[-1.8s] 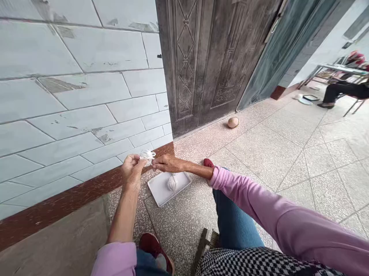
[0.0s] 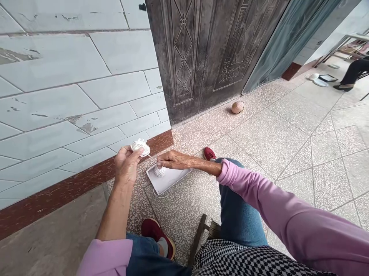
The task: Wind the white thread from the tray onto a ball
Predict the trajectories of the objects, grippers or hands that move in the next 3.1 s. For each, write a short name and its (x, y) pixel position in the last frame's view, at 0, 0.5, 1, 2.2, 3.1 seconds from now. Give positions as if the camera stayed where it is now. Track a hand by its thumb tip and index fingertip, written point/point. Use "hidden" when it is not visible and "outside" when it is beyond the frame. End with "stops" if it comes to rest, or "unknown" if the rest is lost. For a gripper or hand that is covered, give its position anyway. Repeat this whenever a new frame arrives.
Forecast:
small white thread ball: (140, 147) (160, 151) (150, 150) (146, 149) (147, 148)
left hand: (146, 147)/(133, 147) (162, 155)/(154, 149) (155, 155)/(144, 150) (154, 151)/(140, 148) (152, 151)/(138, 147)
right hand: (153, 165)/(164, 168) (154, 142)/(168, 146) (148, 155)/(159, 159) (152, 156)/(159, 159) (151, 159)/(160, 162)

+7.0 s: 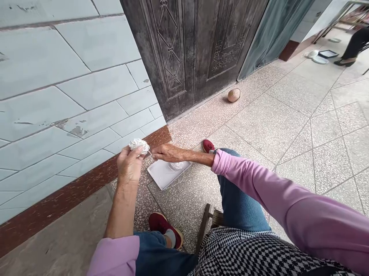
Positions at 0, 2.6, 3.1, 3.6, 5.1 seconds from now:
small white thread ball: (139, 146) (153, 146) (140, 146) (158, 148) (151, 145)
left hand: (144, 146)/(134, 145) (157, 150)/(151, 144) (148, 143)/(136, 144) (160, 146)/(155, 146) (159, 149)/(150, 144)

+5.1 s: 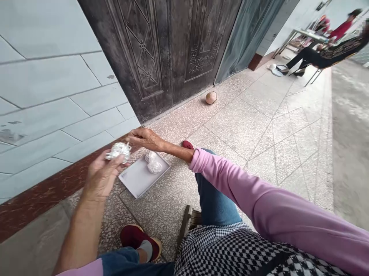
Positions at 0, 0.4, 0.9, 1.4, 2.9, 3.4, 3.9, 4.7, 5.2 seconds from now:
small white thread ball: (119, 152) (113, 152) (102, 150) (117, 156) (126, 159) (116, 154) (120, 157) (111, 152) (104, 148)
left hand: (129, 155)/(119, 151) (119, 153)/(115, 152) (114, 149)/(95, 152) (125, 154)/(119, 153) (130, 162)/(129, 154) (121, 157)/(111, 153) (126, 158)/(119, 152) unknown
right hand: (124, 139)/(133, 144) (114, 144)/(126, 147) (114, 174)/(119, 172) unknown

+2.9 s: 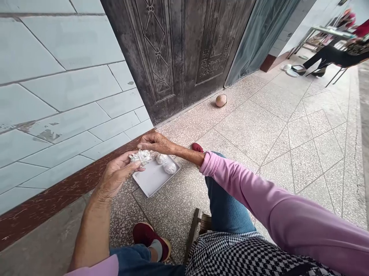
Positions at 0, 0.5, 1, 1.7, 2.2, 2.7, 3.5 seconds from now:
small white thread ball: (141, 157) (133, 153) (135, 155) (128, 150) (123, 146) (141, 158) (136, 156)
left hand: (145, 160)/(143, 153) (137, 156)/(128, 151) (141, 156)/(134, 151) unknown
right hand: (128, 148)/(144, 149) (125, 145)/(142, 149) (132, 145)/(141, 150) (130, 145)/(140, 151) (118, 157)/(137, 162) (128, 140)/(141, 148) (135, 143)/(142, 149)

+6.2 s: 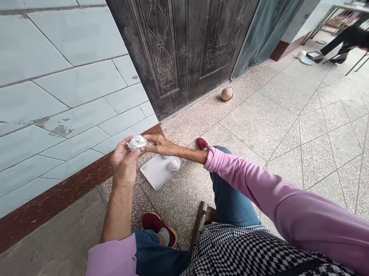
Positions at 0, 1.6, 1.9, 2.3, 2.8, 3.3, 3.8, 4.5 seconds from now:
small white thread ball: (137, 143) (130, 149) (144, 150) (142, 146) (153, 152) (130, 145) (136, 146) (129, 143)
left hand: (142, 147)/(131, 138) (138, 148)/(126, 144) (152, 153)/(142, 146) (144, 150)/(134, 144) (156, 155)/(149, 147) (136, 146)/(125, 147) (141, 146)/(129, 146) (135, 145)/(123, 143)

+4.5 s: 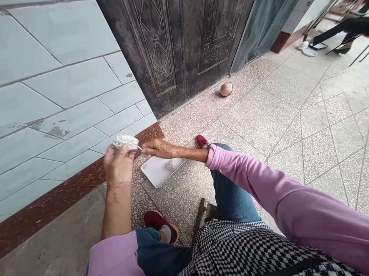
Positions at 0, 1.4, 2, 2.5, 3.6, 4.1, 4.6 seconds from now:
small white thread ball: (126, 143) (139, 150) (143, 140) (135, 137) (144, 148) (129, 146) (134, 143)
left hand: (133, 144)/(121, 143) (142, 154)/(134, 147) (146, 144)/(138, 133) (137, 138)/(128, 133) (147, 151)/(142, 139) (140, 145)/(131, 142) (135, 144)/(128, 141)
right hand: (138, 153)/(146, 156) (133, 144)/(146, 146) (140, 132)/(146, 136) (131, 137)/(140, 140) (137, 139)/(147, 143) (135, 153)/(144, 155) unknown

